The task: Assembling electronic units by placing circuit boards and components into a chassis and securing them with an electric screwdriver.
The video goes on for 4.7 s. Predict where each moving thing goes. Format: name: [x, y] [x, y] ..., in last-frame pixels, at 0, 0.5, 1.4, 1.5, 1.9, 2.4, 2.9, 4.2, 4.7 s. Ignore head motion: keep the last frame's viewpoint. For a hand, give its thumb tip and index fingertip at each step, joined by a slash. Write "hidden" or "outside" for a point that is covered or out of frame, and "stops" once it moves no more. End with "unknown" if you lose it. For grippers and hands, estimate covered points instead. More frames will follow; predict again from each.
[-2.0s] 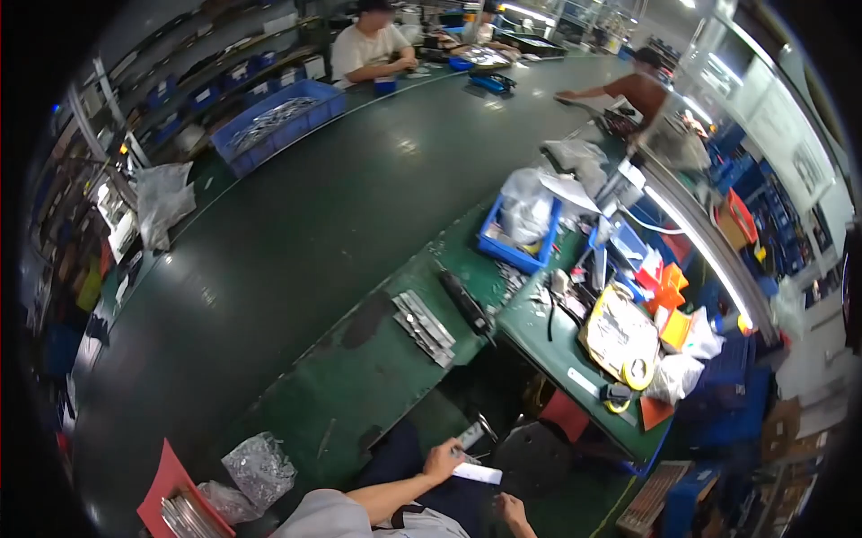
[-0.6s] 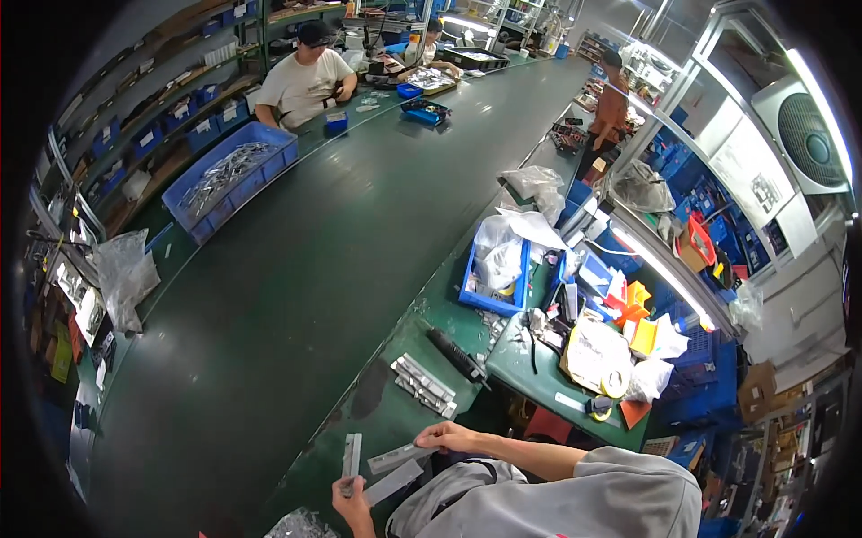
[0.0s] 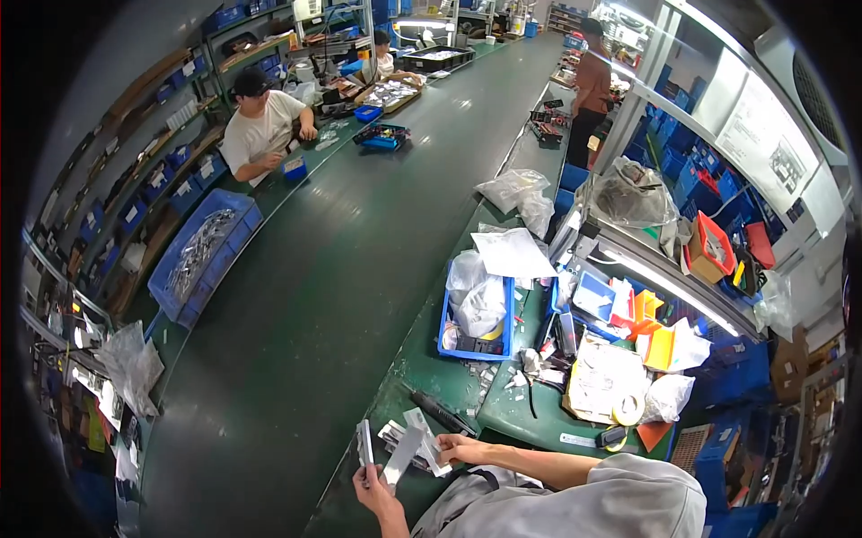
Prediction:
small bunch of flat gray metal strips: [401, 449] [409, 403] [426, 393] [418, 405] [445, 360] [531, 196] [504, 217] [457, 357] [451, 379]
left hand: [366, 467]/[365, 468] [409, 429]/[399, 432] [414, 430]/[395, 416] [415, 441]/[394, 424] [443, 438]/[413, 409] [392, 463]/[390, 455] [391, 471]/[391, 466] [384, 505]/[384, 501] outside
right hand: [434, 461]/[428, 454] [433, 432]/[424, 424] [431, 417]/[425, 413] [416, 421]/[414, 418] [444, 370]/[441, 367] [530, 178]/[527, 180] [496, 217]/[496, 222] [466, 379]/[466, 365] [457, 395]/[458, 383]

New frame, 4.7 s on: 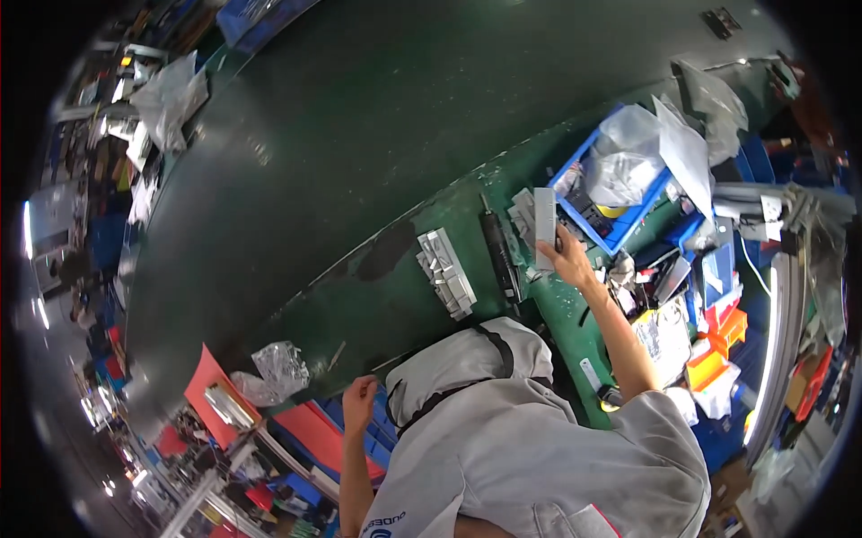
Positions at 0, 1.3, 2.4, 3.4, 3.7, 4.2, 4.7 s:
left hand: [369, 383]/[371, 379] [446, 401]/[442, 394] [338, 394]/[339, 384] [519, 322]/[559, 314] [542, 247]/[578, 243] [452, 243]/[463, 245] [514, 231]/[509, 232]
right hand: [534, 248]/[541, 233] [515, 291]/[514, 278] [503, 371]/[504, 376] [411, 215]/[410, 214] [445, 160]/[435, 158] [572, 67]/[561, 63] [648, 52]/[643, 51]

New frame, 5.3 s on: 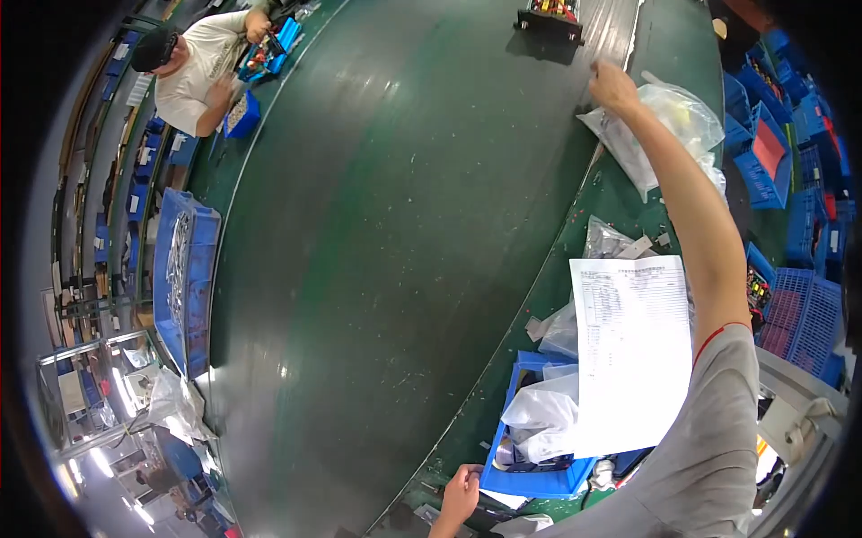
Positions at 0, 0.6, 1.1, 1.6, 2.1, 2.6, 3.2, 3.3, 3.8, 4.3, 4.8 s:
stack of silver metal bars: [428, 515] [428, 515] [428, 515] [428, 515] [428, 515] [428, 515] [464, 502] [470, 497] [456, 518] stops
green circuit board with red wires and black end panels: [551, 11] [539, 34] [536, 66] [391, 351] [367, 437] outside outside outside outside outside outside
left hand: [472, 476]/[475, 470] [478, 478]/[480, 473] [479, 471]/[481, 466] [378, 400]/[399, 389] [347, 459]/[363, 456] outside/[323, 536] outside outside outside outside outside
right hand: [588, 81]/[591, 71] [561, 52]/[557, 23] [509, 102]/[513, 93] [414, 412]/[399, 392] [402, 371]/[398, 352] [438, 491]/[438, 485] [449, 517]/[446, 515] [456, 508]/[451, 505] outside outside/[533, 532] unknown

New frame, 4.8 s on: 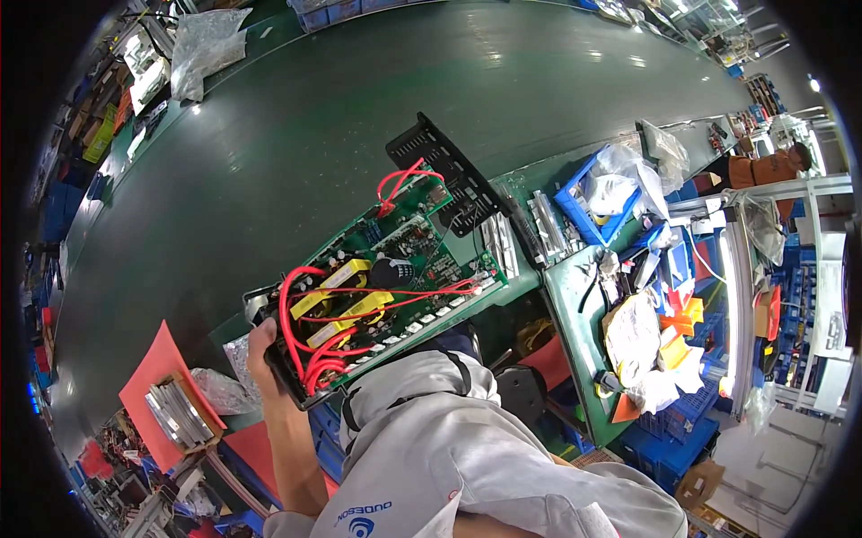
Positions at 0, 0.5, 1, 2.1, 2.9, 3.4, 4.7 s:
green circuit board with red wires and black end panels: [376, 286] [399, 298] [420, 244] [404, 281] stops
left hand: [242, 330]/[277, 319] [273, 320]/[286, 337] [345, 258]/[350, 243] [342, 365]/[328, 347] [340, 365]/[329, 353] [332, 353]/[321, 339] [335, 342]/[326, 329]

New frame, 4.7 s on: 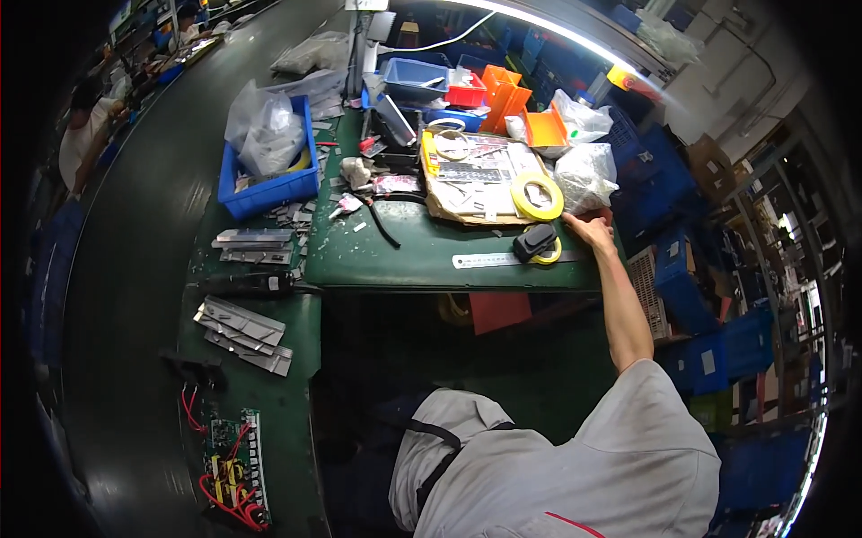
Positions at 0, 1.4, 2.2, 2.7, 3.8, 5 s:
green circuit board with red wires and black end panels: [234, 471] [234, 471] [228, 472] [211, 479] [278, 515] [266, 498]
orange-brown rectangular pad: [590, 218] [446, 239] [289, 536] [288, 516] [292, 487] [249, 446]
left hand: outside outside [247, 499]/[252, 518] [210, 508]/[238, 519] outside outside
right hand: [561, 219]/[603, 225] [547, 259]/[495, 217] [367, 468]/[305, 501] [344, 460]/[300, 466] [251, 423]/[251, 426] [304, 443]/[269, 407]

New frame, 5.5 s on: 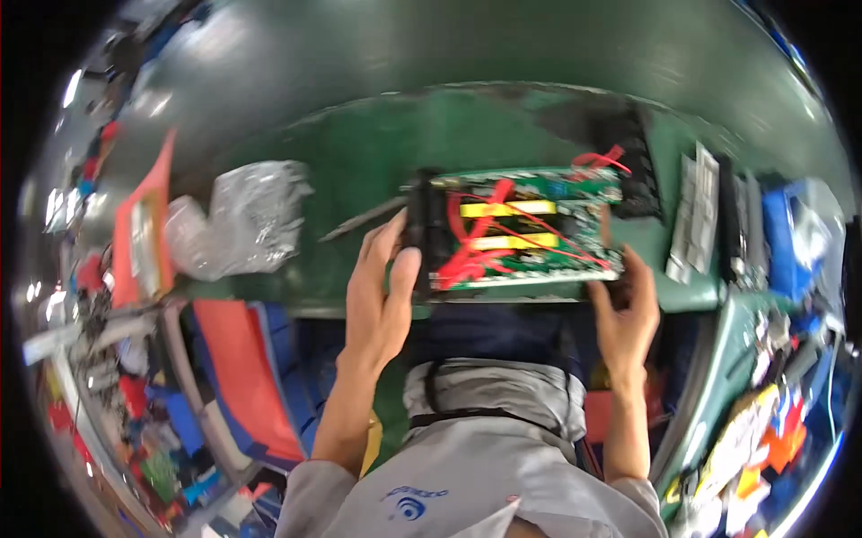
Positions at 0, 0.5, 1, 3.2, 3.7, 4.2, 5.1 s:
green circuit board with red wires and black end panels: [517, 231] [554, 209] stops
orange-brown rectangular pad: [605, 226] [650, 252] [650, 252] hidden hidden hidden hidden
left hand: [416, 255]/[402, 222] [317, 222]/[310, 207] [321, 211]/[312, 198] unknown
right hand: [592, 283]/[619, 249] [693, 317]/[748, 298] unknown

